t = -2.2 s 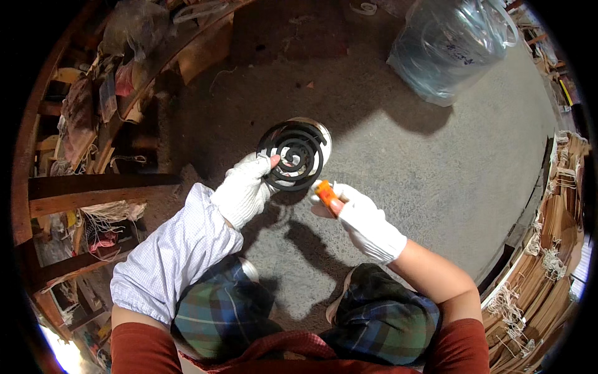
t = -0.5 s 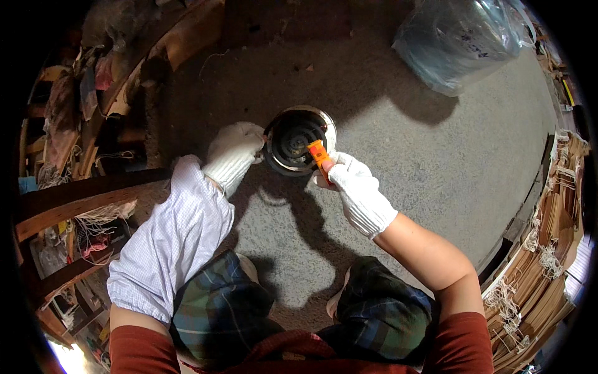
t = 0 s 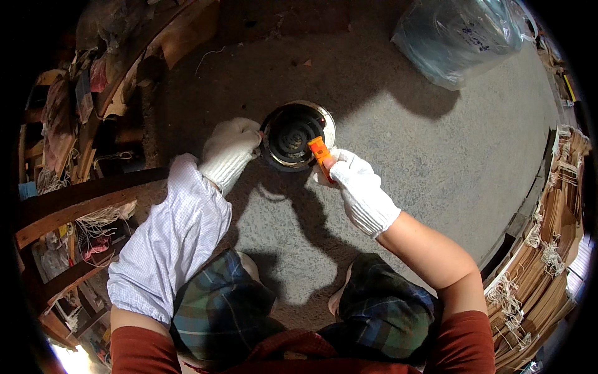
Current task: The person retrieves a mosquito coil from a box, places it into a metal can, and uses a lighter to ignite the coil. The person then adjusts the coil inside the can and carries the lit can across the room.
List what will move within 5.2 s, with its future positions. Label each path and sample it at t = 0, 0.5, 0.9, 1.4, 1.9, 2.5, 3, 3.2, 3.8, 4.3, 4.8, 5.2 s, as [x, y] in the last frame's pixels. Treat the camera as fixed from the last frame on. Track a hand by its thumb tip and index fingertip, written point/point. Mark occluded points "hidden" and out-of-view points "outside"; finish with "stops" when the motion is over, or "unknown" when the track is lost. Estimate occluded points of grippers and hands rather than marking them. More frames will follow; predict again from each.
orange lighter: [321, 155] [322, 153] [324, 152] [336, 161] [339, 166] [340, 172] [339, 176] [339, 176] [339, 179] stops
left hand: [255, 136]/[255, 132] [258, 130]/[258, 131] [260, 127]/[259, 133] [259, 127]/[260, 133] [263, 128]/[255, 133] [261, 134]/[255, 128] [264, 141]/[254, 132] [264, 144]/[255, 130] [260, 149]/[251, 125] [257, 143]/[252, 121] [266, 156]/[247, 125] [274, 160]/[252, 131]
right hand: [327, 159]/[321, 165] [328, 156]/[321, 160] [329, 156]/[322, 159] [340, 161]/[334, 165] [345, 169]/[336, 175] [348, 173]/[340, 176] [346, 177]/[340, 180] [346, 177]/[339, 181] [345, 179]/[340, 186] [345, 181]/[339, 186] [348, 181]/[341, 188] [348, 183]/[344, 192]

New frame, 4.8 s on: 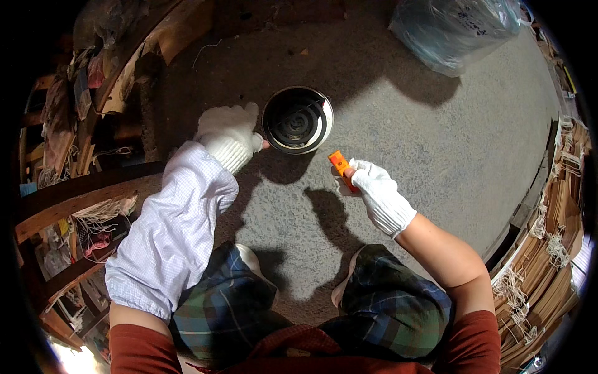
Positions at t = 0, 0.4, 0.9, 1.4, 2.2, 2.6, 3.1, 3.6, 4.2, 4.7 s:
orange lighter: [341, 167] [342, 168] [343, 169] [343, 171] [310, 227] [308, 245] [304, 273] [300, 306] [317, 299] [316, 304]
left hand: [264, 143]/[244, 113] [272, 147]/[249, 119] [272, 146]/[249, 117] [266, 140]/[248, 120] [245, 271]/[232, 245] [302, 269]/[293, 270] [302, 296]/[298, 291] [274, 310]/[270, 308] [288, 299]/[286, 297] [293, 301]/[291, 300]
right hand: [347, 167]/[341, 174] [348, 169]/[344, 178] [348, 171]/[344, 179] [348, 172]/[344, 181] [321, 231]/[315, 232] [314, 265]/[312, 270] [318, 295]/[305, 296] [342, 304]/[340, 302] stops

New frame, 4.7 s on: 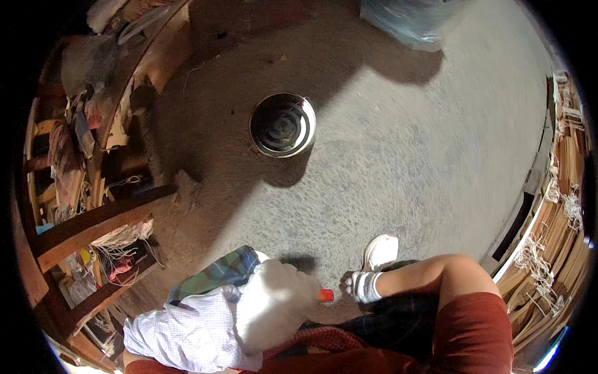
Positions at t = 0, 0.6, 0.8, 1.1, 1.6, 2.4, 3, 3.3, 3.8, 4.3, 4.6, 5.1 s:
orange lighter: [324, 295] [327, 295] [329, 299] [329, 300] [328, 300] [332, 301] [328, 303] [326, 302] [325, 298] [332, 296] [327, 306] [312, 316]
left hand: [302, 294]/[300, 293] [296, 298]/[295, 296] [299, 302]/[296, 300] [306, 299]/[303, 297] [303, 299]/[297, 298] [308, 300]/[300, 299] [305, 305]/[302, 304] [298, 304]/[297, 300] [299, 301]/[296, 298] [302, 299]/[300, 295] [301, 306]/[297, 303] [286, 318]/[279, 314]

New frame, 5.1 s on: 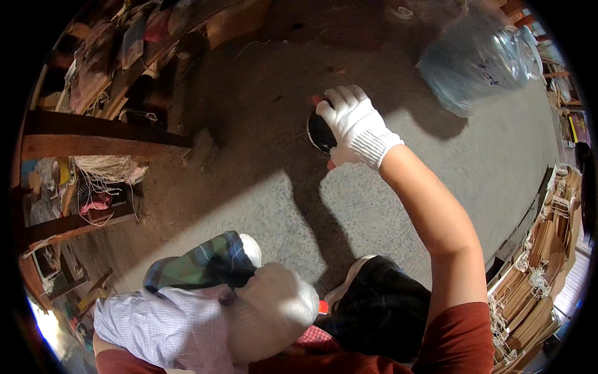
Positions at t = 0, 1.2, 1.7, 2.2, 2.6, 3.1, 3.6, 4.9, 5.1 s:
black spiral mosquito coil: [320, 131] [332, 128] stops
orange lighter: [322, 307] [310, 307] [308, 300] [310, 303] [315, 304] [318, 304] stops
right hand: [337, 156]/[322, 102] [320, 154]/[330, 156] [318, 154]/[330, 157] [319, 211]/[319, 202] [330, 202]/[329, 169] [332, 194]/[331, 160] [332, 192]/[332, 160] [337, 149]/[346, 144] [337, 147]/[346, 143]

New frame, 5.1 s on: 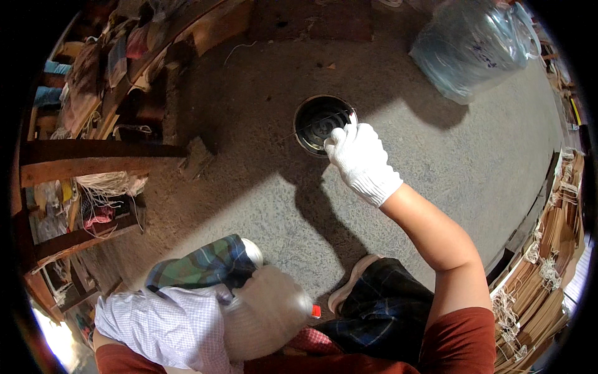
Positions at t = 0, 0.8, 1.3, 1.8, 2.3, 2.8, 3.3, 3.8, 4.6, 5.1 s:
orange lighter: [315, 311] [316, 314] [314, 315] [314, 315] [313, 314] [318, 275] [337, 201] [374, 207] [390, 205] [390, 205]
left hand: [287, 307]/[279, 304] [290, 309]/[281, 309] [287, 311]/[279, 308] [289, 314]/[280, 310] [292, 312]/[282, 309] [290, 275]/[288, 266] [304, 192]/[310, 165] [294, 111]/[287, 107] [296, 118]/[287, 109] [293, 117]/[286, 110]
right hand: [330, 145]/[340, 141] [330, 138]/[339, 138] [329, 133]/[337, 133] [332, 137]/[341, 135] [330, 135]/[340, 135] [371, 123]/[373, 122] [348, 202]/[339, 196] [385, 203]/[379, 198] [348, 143]/[346, 136] [345, 141]/[341, 130]

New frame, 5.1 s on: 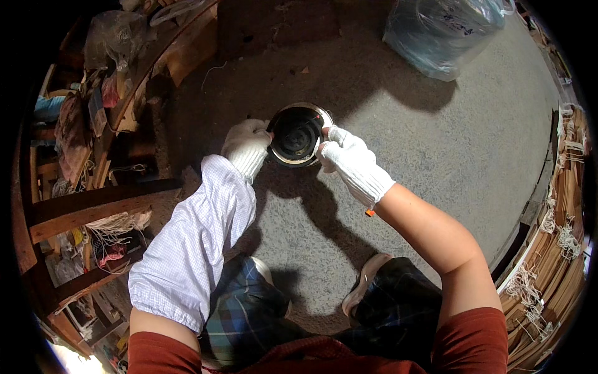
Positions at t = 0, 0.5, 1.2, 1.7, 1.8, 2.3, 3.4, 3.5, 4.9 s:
black spiral mosquito coil: [296, 136] [293, 136] [276, 134] [276, 138] [277, 139] [286, 136] [289, 132] [287, 132] [295, 128]
thin metal wire: hidden hidden [313, 120] [343, 177] [344, 187] [326, 180] [323, 198] [324, 195] [332, 111]
left hand: [269, 132]/[263, 127] [264, 132]/[263, 125] [239, 136]/[248, 127] [240, 135]/[247, 129] [241, 133]/[249, 129] [259, 122]/[258, 115] [268, 113]/[265, 113] [264, 113]/[264, 113] [259, 119]/[263, 115]
right hand: [324, 147]/[320, 135] [332, 144]/[329, 135] [334, 118]/[333, 113] [359, 145]/[354, 142] [359, 149]/[353, 145] [358, 151]/[356, 150] [357, 158]/[350, 152] [358, 156]/[351, 148] [356, 120]/[352, 115]

